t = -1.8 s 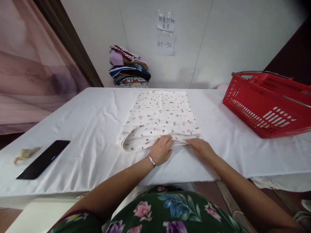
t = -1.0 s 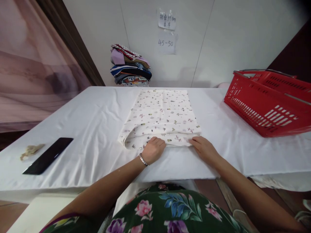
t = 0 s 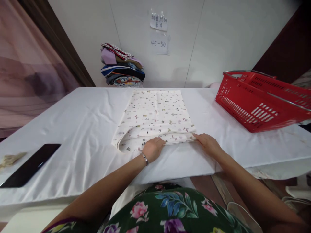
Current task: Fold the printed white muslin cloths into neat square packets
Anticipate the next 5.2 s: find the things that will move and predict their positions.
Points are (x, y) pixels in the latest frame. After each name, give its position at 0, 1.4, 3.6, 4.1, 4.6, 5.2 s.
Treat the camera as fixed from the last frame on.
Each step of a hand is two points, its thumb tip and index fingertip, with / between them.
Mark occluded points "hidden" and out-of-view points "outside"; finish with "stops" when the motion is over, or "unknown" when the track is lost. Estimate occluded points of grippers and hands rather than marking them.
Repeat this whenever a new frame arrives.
left hand: (164, 145)/(165, 145) (164, 147)/(166, 147) (114, 144)/(113, 144) (116, 143)/(117, 147) (113, 146)/(114, 148) (110, 147)/(113, 149)
right hand: (198, 142)/(192, 137) (198, 137)/(199, 137) unknown

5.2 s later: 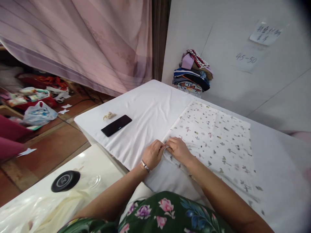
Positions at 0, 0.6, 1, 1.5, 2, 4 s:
printed white muslin cloth: (215, 141) (215, 141) (215, 142) (213, 139) (213, 144) (206, 139)
left hand: (164, 147)/(164, 149) (164, 151)/(162, 147) (162, 152)/(164, 149) (158, 151)/(160, 149) (159, 151)/(164, 147) unknown
right hand: (165, 148)/(165, 148) (165, 148)/(166, 149) (166, 148)/(167, 149) (194, 156)/(193, 156) (243, 187)/(241, 188) (271, 222)/(268, 229)

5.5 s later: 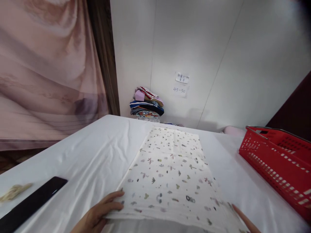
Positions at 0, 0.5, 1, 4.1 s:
printed white muslin cloth: (174, 168) (174, 161) (175, 153) (186, 172)

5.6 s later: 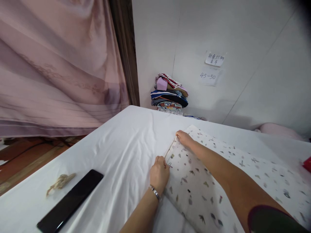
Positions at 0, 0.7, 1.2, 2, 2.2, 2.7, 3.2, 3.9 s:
printed white muslin cloth: (216, 178) (215, 175) (214, 172) (209, 167) (210, 167) (210, 168) (214, 173) (215, 176)
left hand: (164, 165)/(165, 166) (164, 161)/(162, 157) (162, 162)/(161, 162) (162, 163)/(160, 162) (162, 163)/(158, 163) (160, 160)/(158, 166) stops
right hand: (179, 136)/(176, 137) (177, 136)/(173, 137) (193, 132)/(191, 129) (194, 125)/(194, 124) (193, 125)/(195, 122) (184, 130)/(185, 126) (179, 132)/(179, 129) (178, 139)/(179, 135)

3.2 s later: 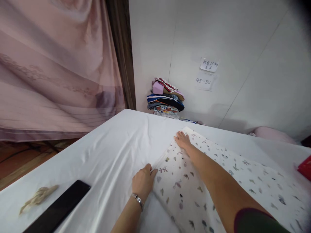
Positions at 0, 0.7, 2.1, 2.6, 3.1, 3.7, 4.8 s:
printed white muslin cloth: (211, 181) (212, 184) (230, 199) (237, 197) (254, 113) (197, 173) (197, 198)
left hand: (155, 170)/(151, 174) (153, 174)/(150, 175) (157, 172)/(155, 166) (160, 188)/(161, 188) (203, 52)/(195, 60) (139, 192)/(138, 192) (124, 202)/(119, 204)
right hand: (175, 137)/(176, 134) (174, 145)/(175, 140) outside unknown

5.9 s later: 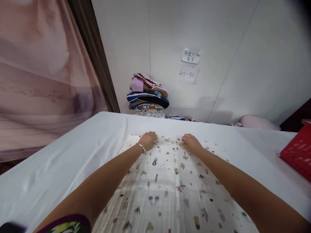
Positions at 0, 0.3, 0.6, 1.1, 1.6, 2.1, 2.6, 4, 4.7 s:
printed white muslin cloth: (173, 184) (173, 186) (173, 186) (173, 179) (173, 179) (173, 180) (172, 182) (165, 197) (165, 195)
left hand: (152, 142)/(155, 141) (151, 145)/(154, 144) (152, 146)/(152, 144) (151, 135)/(151, 135) (146, 137)/(144, 135) (133, 136)/(131, 137) (129, 137)/(128, 138) (208, 161)/(208, 167) (205, 159)/(207, 162)
right hand: (184, 144)/(182, 143) (185, 147)/(182, 143) (187, 146)/(186, 146) (188, 136)/(189, 139) (202, 141)/(206, 144) (215, 143)/(217, 146) (219, 144)/(220, 144) (214, 162)/(211, 165) (218, 159)/(216, 161)

